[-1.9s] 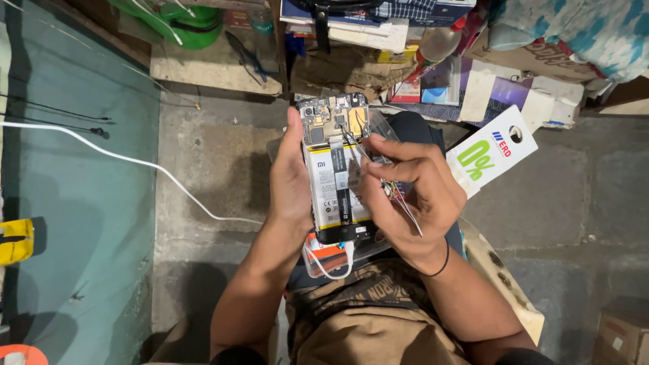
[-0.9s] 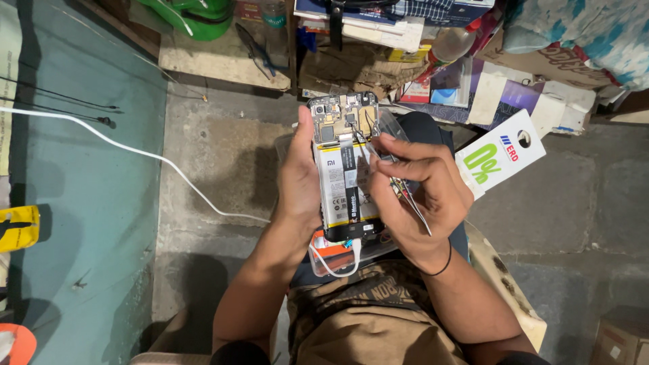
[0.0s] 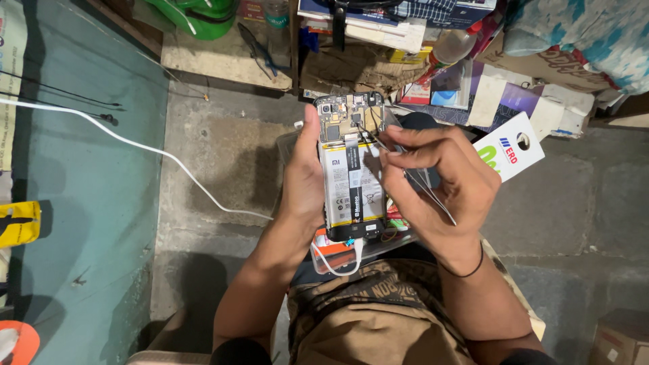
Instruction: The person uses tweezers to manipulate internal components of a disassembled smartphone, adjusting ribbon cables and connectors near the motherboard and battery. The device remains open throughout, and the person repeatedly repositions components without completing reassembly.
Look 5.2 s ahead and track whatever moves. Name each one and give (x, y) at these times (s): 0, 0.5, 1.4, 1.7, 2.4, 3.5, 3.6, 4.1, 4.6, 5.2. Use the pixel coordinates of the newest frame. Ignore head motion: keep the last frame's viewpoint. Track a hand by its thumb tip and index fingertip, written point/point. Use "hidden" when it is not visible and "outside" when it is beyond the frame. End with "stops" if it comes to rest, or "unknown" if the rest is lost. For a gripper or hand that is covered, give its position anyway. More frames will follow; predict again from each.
opened smartphone: (352, 165) (352, 166) (360, 167) (363, 167) (364, 168) (373, 183) (372, 183) (374, 188) stops
metal tweezers: (414, 177) (414, 180) (434, 188) (415, 178) hidden (442, 200) (439, 200) (481, 129) (483, 107) (480, 103)
left hand: (307, 111)/(360, 112) (309, 110)/(363, 113) (312, 106)/(384, 116) (313, 109)/(380, 122) (318, 111)/(387, 120) (326, 125)/(402, 140) (326, 127)/(401, 142) (331, 139)/(402, 149) (335, 149)/(404, 160) (334, 144)/(406, 154)
right hand: (385, 156)/(399, 154) (386, 155)/(401, 154) (393, 151)/(387, 126) (388, 141)/(359, 112) (396, 125)/(364, 105) (425, 133)/(393, 130) (427, 133)/(393, 128) (397, 152)/(403, 111) (395, 156)/(389, 136) (392, 150)/(389, 134)

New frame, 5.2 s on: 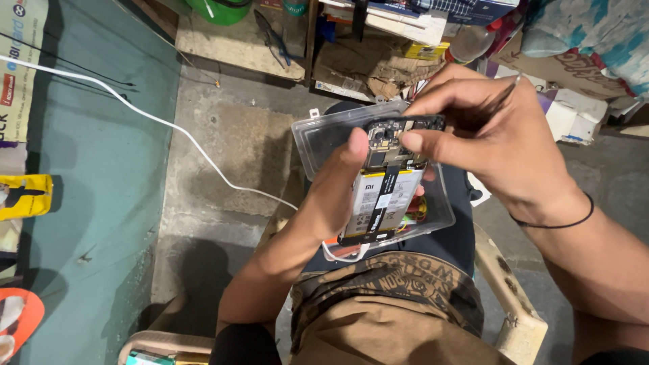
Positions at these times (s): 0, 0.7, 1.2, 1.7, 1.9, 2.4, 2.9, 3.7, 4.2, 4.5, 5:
opened smartphone: (389, 178) (366, 157) (348, 141) (342, 138) (341, 139) (347, 131) (353, 129) (350, 132) stops
metal tweezers: (503, 96) (511, 101) (387, 162) (341, 64) (343, 65) (383, 115) (417, 157) (410, 164) (414, 158) (410, 161) (406, 163)
left hand: (352, 132)/(420, 147) (318, 94)/(396, 110) (296, 85)/(347, 85) (288, 81)/(351, 81) (288, 81)/(350, 81) (287, 77)/(367, 77) (346, 99)/(349, 77) (345, 100)/(347, 81) (342, 100)/(344, 79) (342, 100)/(345, 82) (346, 103)/(345, 81)
right hand: (409, 141)/(407, 124) (433, 98)/(430, 88) (349, 131)/(350, 107) (347, 110)/(344, 93) (345, 108)/(343, 91) (384, 146)/(388, 144) (361, 155)/(358, 149) (357, 160)/(355, 155) (358, 158)/(357, 154) (356, 161)/(353, 153) (355, 163)/(353, 156)

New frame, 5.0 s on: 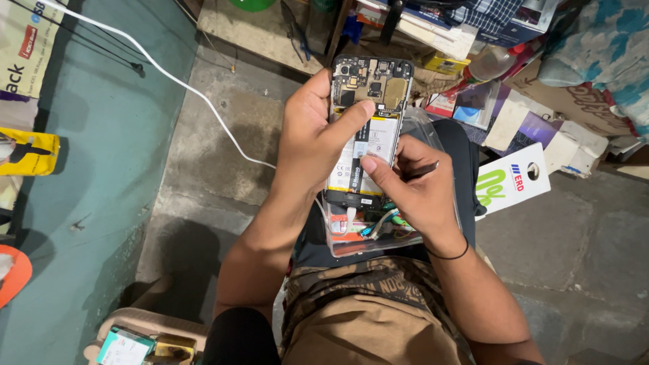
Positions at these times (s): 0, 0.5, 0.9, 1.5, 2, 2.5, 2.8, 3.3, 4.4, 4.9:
opened smartphone: (365, 133) (369, 131) (374, 132) (372, 140) (373, 142) (374, 143) (376, 144) (372, 144) (379, 145) (382, 154)
metal tweezers: (419, 171) (426, 168) (427, 171) (416, 182) (417, 181) (417, 181) (416, 182) (415, 184) (426, 182) (435, 186)
left hand: (370, 104)/(372, 82) (374, 102)/(373, 80) (373, 101)/(360, 58) (364, 89)/(360, 85) (358, 93)/(354, 93) (364, 95)/(357, 91) (379, 99)/(369, 67) (359, 91)/(360, 85) (373, 112)/(369, 92) (380, 130)/(374, 104)
right hand: (368, 165)/(367, 157) (372, 162)/(371, 155) (376, 163)/(377, 158) (370, 167)/(384, 169) (371, 168)/(381, 168) (371, 170)/(380, 168) (371, 170)/(382, 168) (370, 169)/(383, 167) (378, 171)/(381, 159) (384, 180)/(383, 167)

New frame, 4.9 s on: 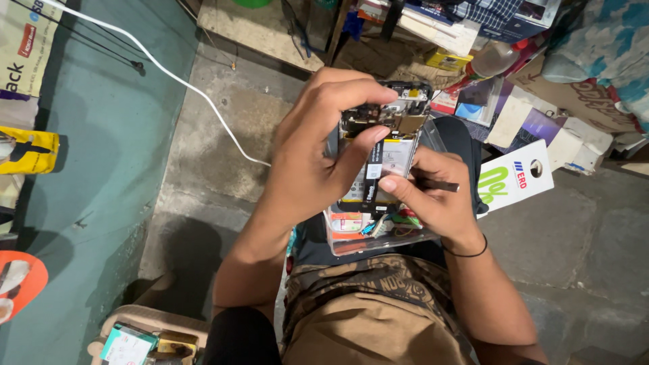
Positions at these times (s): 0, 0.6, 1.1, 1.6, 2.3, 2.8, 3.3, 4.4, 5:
opened smartphone: (383, 152) (384, 155) (381, 155) (380, 156) (379, 158) (377, 158) (376, 157) stops
left hand: (381, 129)/(375, 101) (388, 130)/(377, 88) (390, 130)/(375, 87) (389, 130)/(375, 96) (398, 132)/(379, 95) (392, 131)/(378, 103) (392, 130)/(377, 104) (396, 130)/(389, 111) (393, 131)/(386, 115)
right hand: (385, 178)/(384, 165) (392, 187)/(389, 174) (391, 188)/(387, 172) (391, 189)/(388, 172) (388, 187)/(388, 175) (386, 188)/(386, 177) stops

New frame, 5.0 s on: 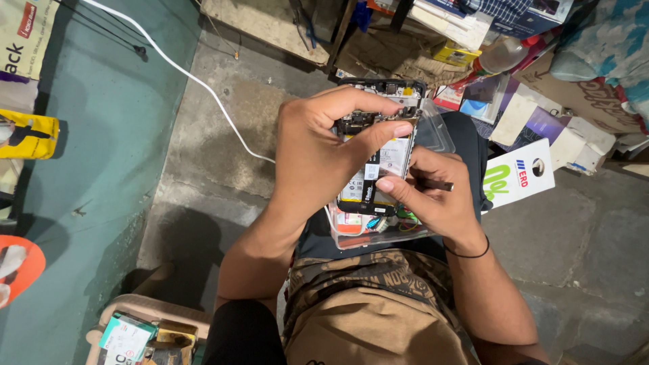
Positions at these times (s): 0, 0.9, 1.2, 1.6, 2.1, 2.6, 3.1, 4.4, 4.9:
opened smartphone: (378, 152) (376, 151) (376, 150) (378, 149) (378, 150) (378, 151) (386, 149) (404, 149) (410, 157)
metal tweezers: (433, 185) (432, 184) (432, 180) (439, 176) (443, 179) (444, 181) (449, 180) (563, 170) (552, 162)
left hand: (403, 125)/(396, 108) (402, 122)/(395, 106) (403, 121)/(395, 95) (399, 112)/(400, 68) (387, 99)/(392, 67) (387, 100)/(387, 69) (378, 106)/(379, 58) (420, 126)/(441, 100) (431, 138)/(435, 105)
right hand: (383, 182)/(388, 176) (383, 182)/(384, 172) (384, 180)/(382, 167) (387, 180)/(382, 167) (389, 183)/(383, 169) (391, 184)/(385, 169) (395, 183)/(389, 165) (480, 123)/(510, 101) (460, 129)/(493, 100)

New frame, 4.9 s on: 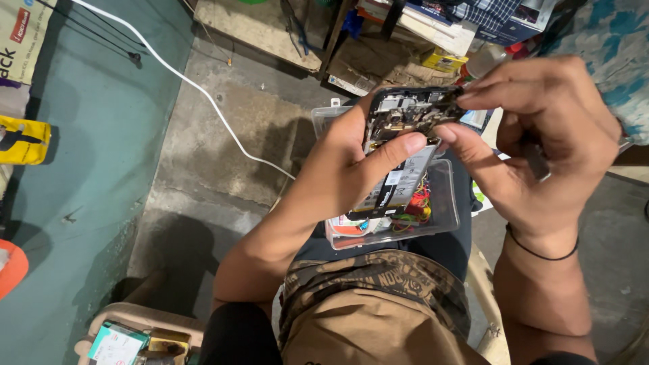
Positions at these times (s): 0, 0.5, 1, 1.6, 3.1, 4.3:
opened smartphone: (402, 157) (407, 160) (407, 160) (404, 161) (411, 170) (409, 172)
metal tweezers: (535, 160) (567, 126) (574, 123) (560, 134) (574, 163) (568, 159)
left hand: (422, 139)/(425, 107) (429, 150)/(430, 112) (429, 149)/(431, 116) (427, 148)/(433, 124) (430, 159)/(443, 120) (429, 158)/(441, 133)
right hand: (449, 130)/(479, 102) (455, 117)/(484, 103) (459, 112)/(485, 105) (453, 114)/(477, 106) (457, 133)/(489, 127) (456, 127)/(484, 117)

